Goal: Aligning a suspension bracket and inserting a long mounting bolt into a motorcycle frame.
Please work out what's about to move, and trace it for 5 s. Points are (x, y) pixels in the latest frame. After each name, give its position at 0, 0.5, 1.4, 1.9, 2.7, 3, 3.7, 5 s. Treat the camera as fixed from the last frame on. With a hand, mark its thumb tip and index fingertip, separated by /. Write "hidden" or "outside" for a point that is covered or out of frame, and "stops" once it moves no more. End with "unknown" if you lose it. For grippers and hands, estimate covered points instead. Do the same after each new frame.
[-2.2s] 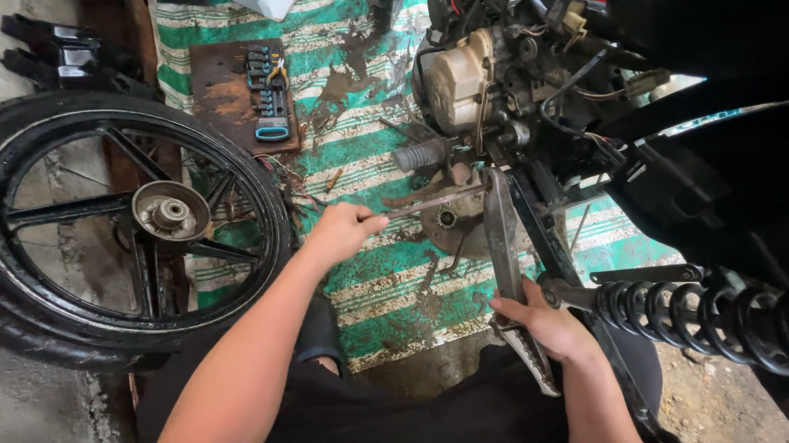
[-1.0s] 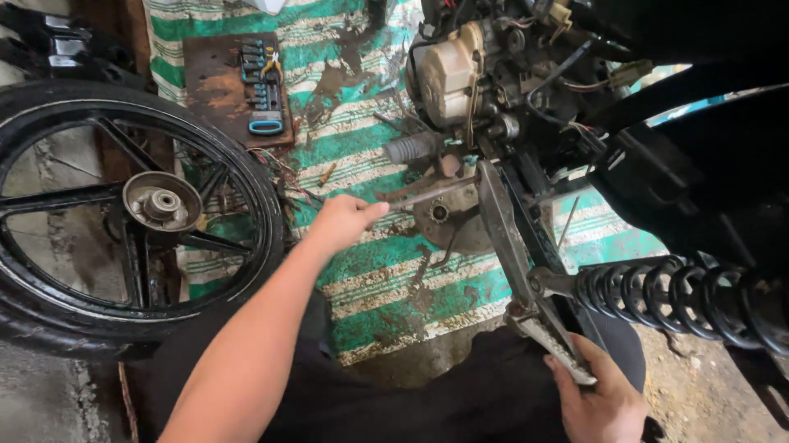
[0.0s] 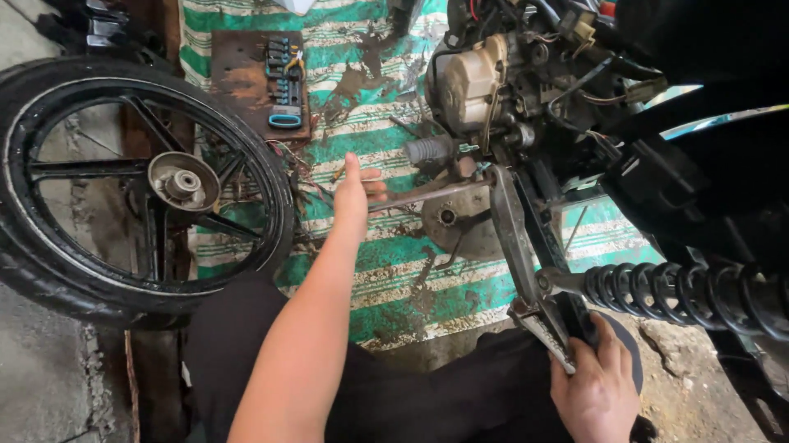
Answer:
left hand: (344, 157)/(380, 174) (315, 177)/(347, 191) (332, 174)/(351, 188) (406, 208)/(388, 202) (393, 205)/(385, 218) (399, 212)/(385, 223) (426, 198)/(406, 196) (393, 209)/(385, 192)
right hand: (556, 356)/(572, 343) (552, 366)/(563, 348) (556, 362)/(570, 345) (537, 373)/(559, 353) (543, 379)/(561, 343) (545, 378)/(560, 345) (547, 374)/(564, 341) (550, 374)/(566, 340)

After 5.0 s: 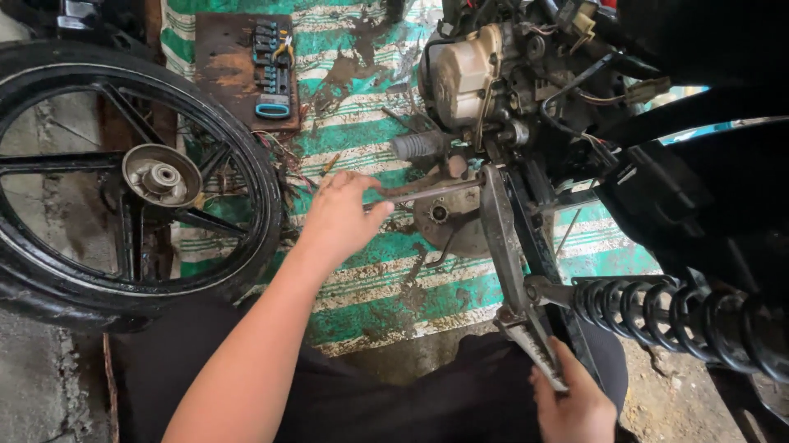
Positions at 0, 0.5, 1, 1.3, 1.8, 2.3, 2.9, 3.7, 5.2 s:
silver metal bracket with footpeg: (509, 267) (501, 268) (504, 268) (500, 268) (499, 273) (494, 270) (496, 267) (494, 270) (473, 205)
left hand: (383, 206)/(375, 188) (394, 207)/(377, 205) (393, 206)/(375, 217) (393, 206)/(378, 213) (397, 207)/(374, 213) (393, 203)/(371, 221) (393, 209)/(372, 215) (396, 206)/(369, 214) (393, 210)/(374, 204)
right hand: (540, 378)/(558, 344) (532, 379)/(547, 348) (530, 382)/(542, 364) (525, 384)/(537, 361) (520, 387)/(532, 370) (517, 382)/(535, 355) (531, 375)/(544, 350) (520, 378)/(538, 353) unknown

